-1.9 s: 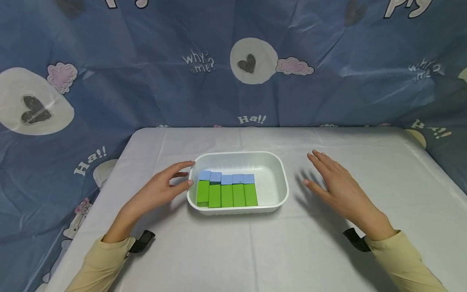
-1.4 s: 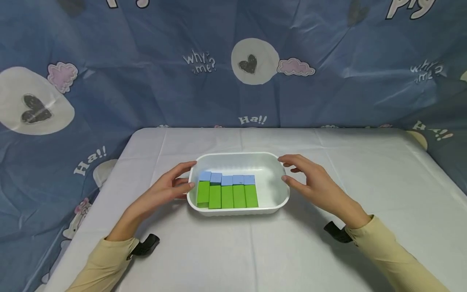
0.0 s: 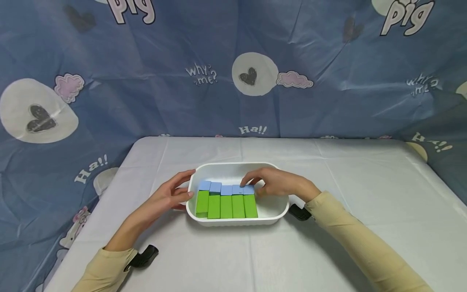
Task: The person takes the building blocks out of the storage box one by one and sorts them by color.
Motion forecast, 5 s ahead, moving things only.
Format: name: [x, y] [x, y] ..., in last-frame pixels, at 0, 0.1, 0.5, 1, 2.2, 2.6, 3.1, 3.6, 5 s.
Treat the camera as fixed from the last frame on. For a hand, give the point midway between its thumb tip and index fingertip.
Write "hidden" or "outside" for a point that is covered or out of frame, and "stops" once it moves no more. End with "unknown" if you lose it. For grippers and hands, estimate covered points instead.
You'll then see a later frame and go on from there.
light blue cube block: [249, 190] [249, 190] [249, 190] [249, 186] [249, 176] [265, 166] [286, 163] [295, 171] [297, 179]
right hand: [245, 190] [245, 190] [245, 191] [245, 187] [246, 177] [261, 166] [283, 163] [292, 171] [291, 174]

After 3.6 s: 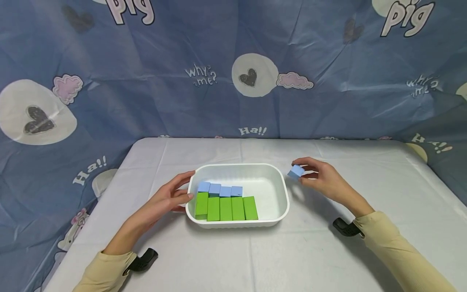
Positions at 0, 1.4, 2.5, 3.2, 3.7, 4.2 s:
right hand: [292, 172] [292, 175] [260, 181] [238, 186] [231, 190] [231, 191]

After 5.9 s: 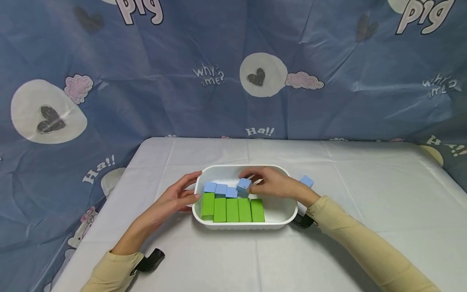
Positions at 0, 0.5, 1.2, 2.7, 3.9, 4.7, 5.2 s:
light blue cube block: [244, 186] [243, 183] [244, 181] [285, 167] [325, 170] [326, 184] [326, 185]
right hand: [240, 184] [239, 182] [239, 180] [281, 166] [320, 167] [320, 181] [321, 182]

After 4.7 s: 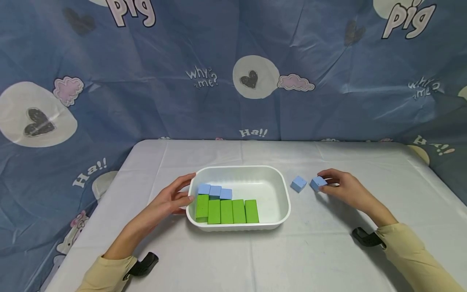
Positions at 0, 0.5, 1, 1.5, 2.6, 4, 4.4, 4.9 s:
right hand: [313, 181] [313, 182] [310, 171] [286, 178] [237, 190] [230, 195] [231, 194] [231, 188]

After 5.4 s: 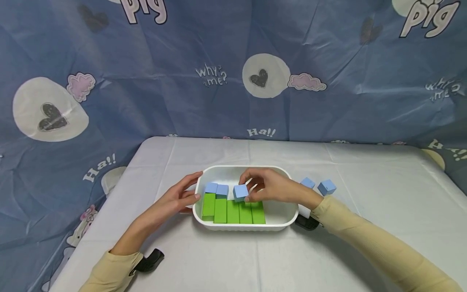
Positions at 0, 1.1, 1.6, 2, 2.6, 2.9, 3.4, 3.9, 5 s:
light blue cube block: [241, 192] [253, 184] [260, 181] [275, 175] [304, 164] [319, 162] [338, 166] [349, 175] [348, 188]
right hand: [239, 193] [250, 186] [257, 181] [271, 175] [300, 164] [316, 161] [335, 164] [345, 175] [344, 187]

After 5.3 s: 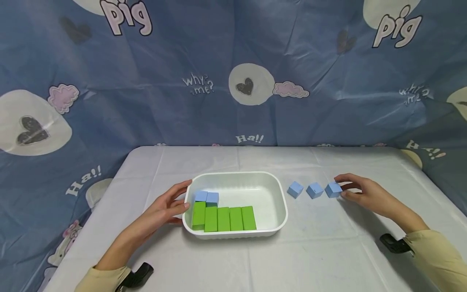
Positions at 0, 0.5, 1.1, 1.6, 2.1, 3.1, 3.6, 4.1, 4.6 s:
right hand: [332, 187] [329, 178] [307, 175] [287, 172] [257, 183] [210, 189] [206, 196] stops

